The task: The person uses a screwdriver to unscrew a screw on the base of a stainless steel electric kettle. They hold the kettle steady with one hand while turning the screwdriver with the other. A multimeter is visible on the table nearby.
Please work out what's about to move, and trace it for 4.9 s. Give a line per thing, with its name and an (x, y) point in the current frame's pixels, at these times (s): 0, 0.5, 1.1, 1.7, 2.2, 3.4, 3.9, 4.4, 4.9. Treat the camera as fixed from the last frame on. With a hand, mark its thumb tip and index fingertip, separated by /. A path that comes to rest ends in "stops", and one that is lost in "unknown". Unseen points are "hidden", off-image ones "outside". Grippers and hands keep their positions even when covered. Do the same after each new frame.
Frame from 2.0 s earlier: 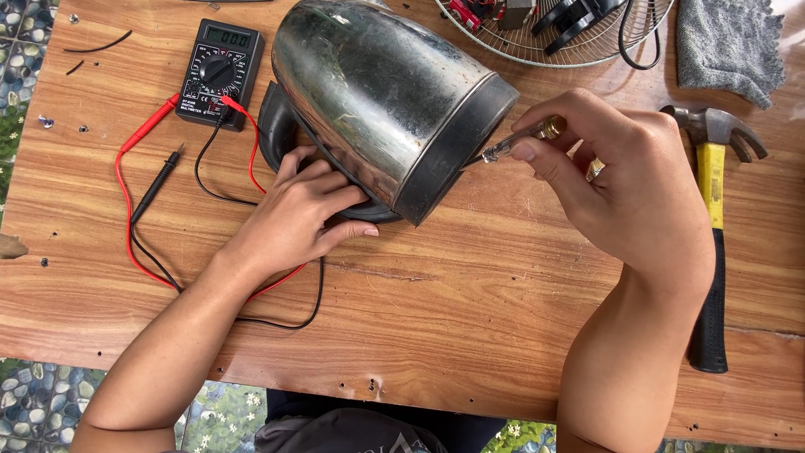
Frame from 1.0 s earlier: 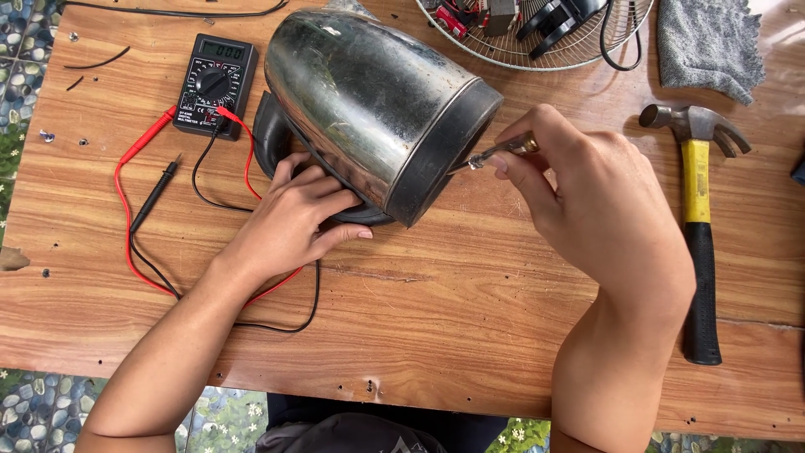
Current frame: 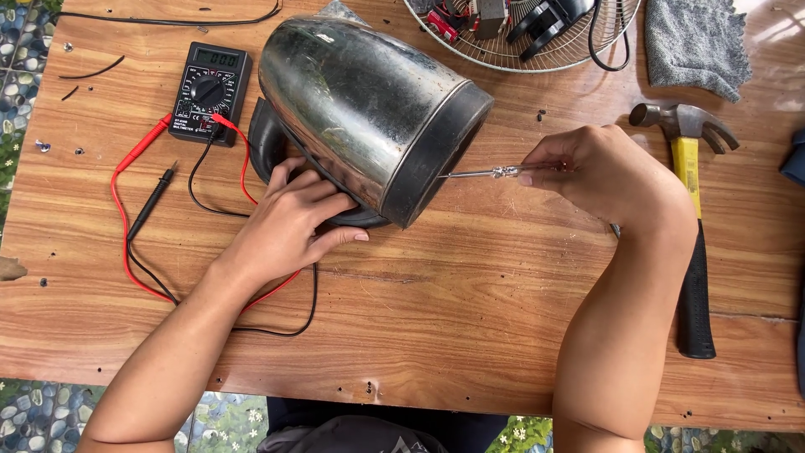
clear-handled tester screwdriver: (513, 171) (517, 161) (545, 166) (503, 162) (493, 158) (514, 163) (516, 163) (512, 165) (466, 185)
right hand: (528, 180)/(526, 181) (530, 169)/(538, 170) (553, 174)/(579, 177) (503, 167)/(527, 169) (487, 164)/(522, 157) (530, 167)/(529, 171) (532, 168)/(526, 170) (506, 172)/(534, 167) (455, 199)/(448, 178)

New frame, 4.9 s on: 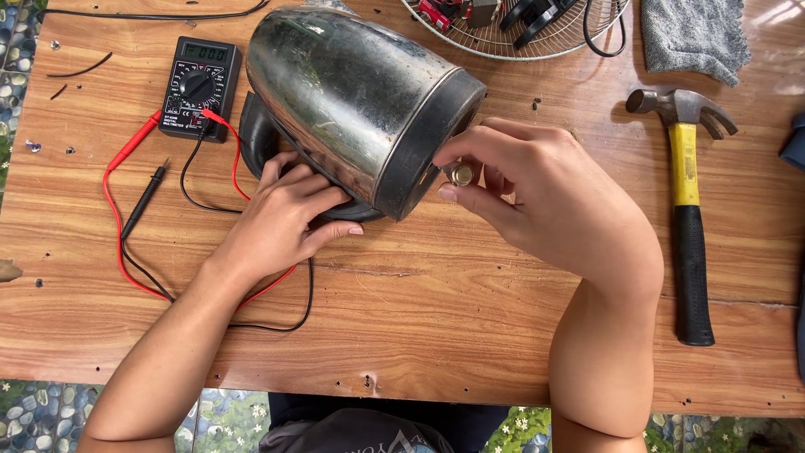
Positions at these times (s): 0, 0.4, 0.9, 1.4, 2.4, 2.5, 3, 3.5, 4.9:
clear-handled tester screwdriver: (458, 174) (470, 154) (478, 147) (476, 148) (482, 144) (481, 144) (486, 142) (469, 141) (468, 136)
right hand: (447, 188)/(440, 167) (455, 168)/(453, 151) (453, 162)/(455, 143) (448, 159)/(456, 145) (451, 154)/(461, 141) (451, 155)/(461, 142) (466, 158)/(488, 158) (443, 157)/(472, 153) (427, 143)/(457, 64)

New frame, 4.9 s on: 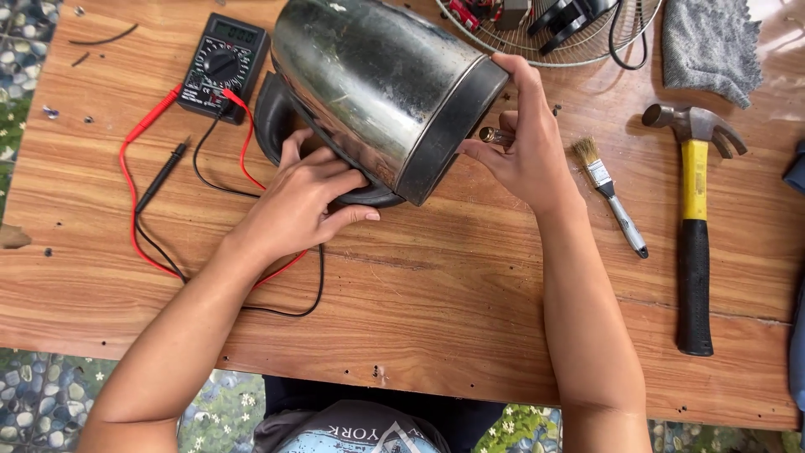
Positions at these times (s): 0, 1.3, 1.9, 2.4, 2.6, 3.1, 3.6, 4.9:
clear-handled tester screwdriver: (497, 136) (495, 135) (497, 134) (498, 131) (498, 131) (498, 131) (497, 128) (516, 177)
right hand: (455, 141)/(494, 64) (462, 141)/(490, 62) (464, 143)/(491, 65) (456, 149)/(491, 65) (460, 142)/(491, 64) (460, 143)/(492, 66) (463, 147)/(494, 62) (533, 182)/(522, 169)

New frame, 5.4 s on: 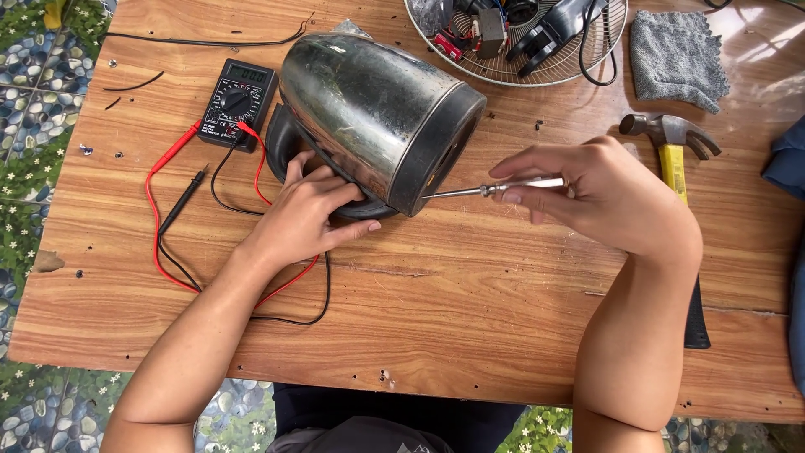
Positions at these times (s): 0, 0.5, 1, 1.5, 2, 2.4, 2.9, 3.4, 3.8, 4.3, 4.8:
clear-handled tester screwdriver: (496, 189) (465, 219) (461, 223) (440, 207) (443, 211) (451, 213) (449, 211) (442, 214) stops
right hand: (507, 196)/(496, 183) (462, 225)/(477, 225) (445, 223)/(456, 209) (445, 212)/(451, 213) (455, 212)/(468, 223) (463, 211)/(474, 224) (462, 209)/(474, 225) (452, 215)/(463, 222) (445, 221)/(458, 222) (449, 224)/(461, 230) (452, 220)/(457, 228)

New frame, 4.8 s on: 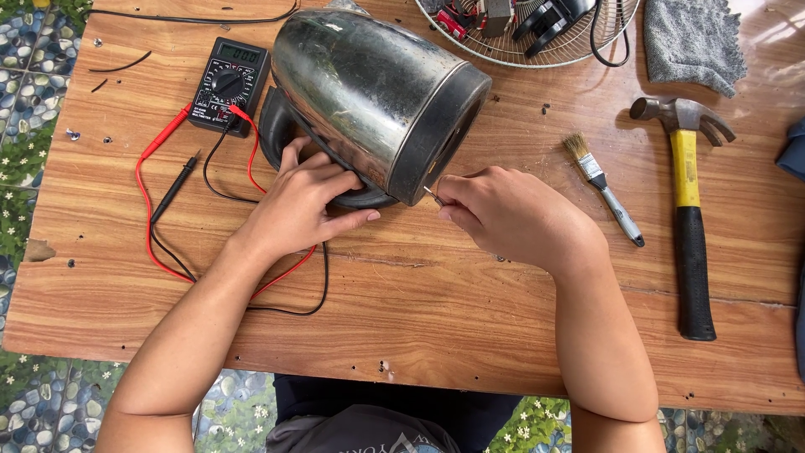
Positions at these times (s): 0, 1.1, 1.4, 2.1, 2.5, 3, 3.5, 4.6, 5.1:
clear-handled tester screwdriver: (445, 208) (445, 205) (444, 206) (458, 232) (456, 232) (453, 230) (460, 233) (451, 211) (448, 213)
right hand: (453, 210)/(459, 217) (454, 205)/(460, 215) (450, 205)/(458, 216) (448, 212)/(457, 218) (446, 213)/(455, 220) (444, 206)/(454, 216) (441, 199)/(453, 209) (448, 211)/(462, 215) (440, 215)/(449, 214)

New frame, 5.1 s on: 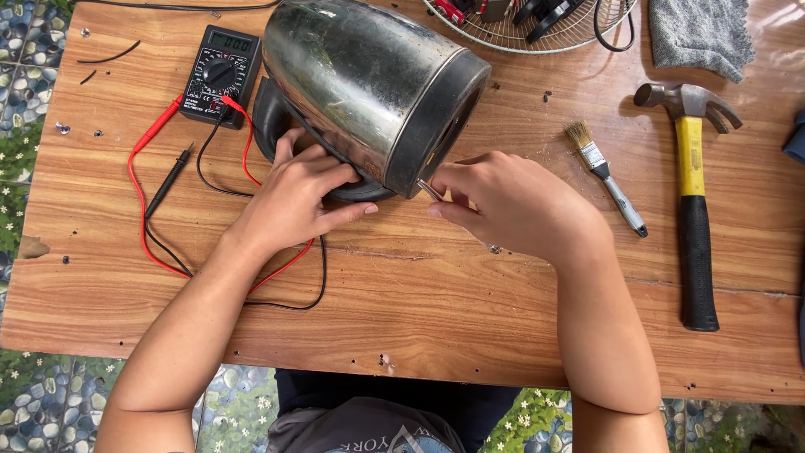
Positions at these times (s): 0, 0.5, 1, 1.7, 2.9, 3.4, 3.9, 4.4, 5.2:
clear-handled tester screwdriver: (448, 205) (460, 191) (477, 193) (478, 197) (489, 199) (487, 189) (485, 191) (537, 184) (507, 184)
right hand: (439, 208)/(449, 207) (456, 199)/(473, 210) (465, 217)/(471, 191) (457, 206)/(486, 172) (526, 208)/(526, 221) (508, 202)/(521, 195) (506, 196)/(510, 191) (565, 183)/(567, 203) (529, 180)/(544, 205)

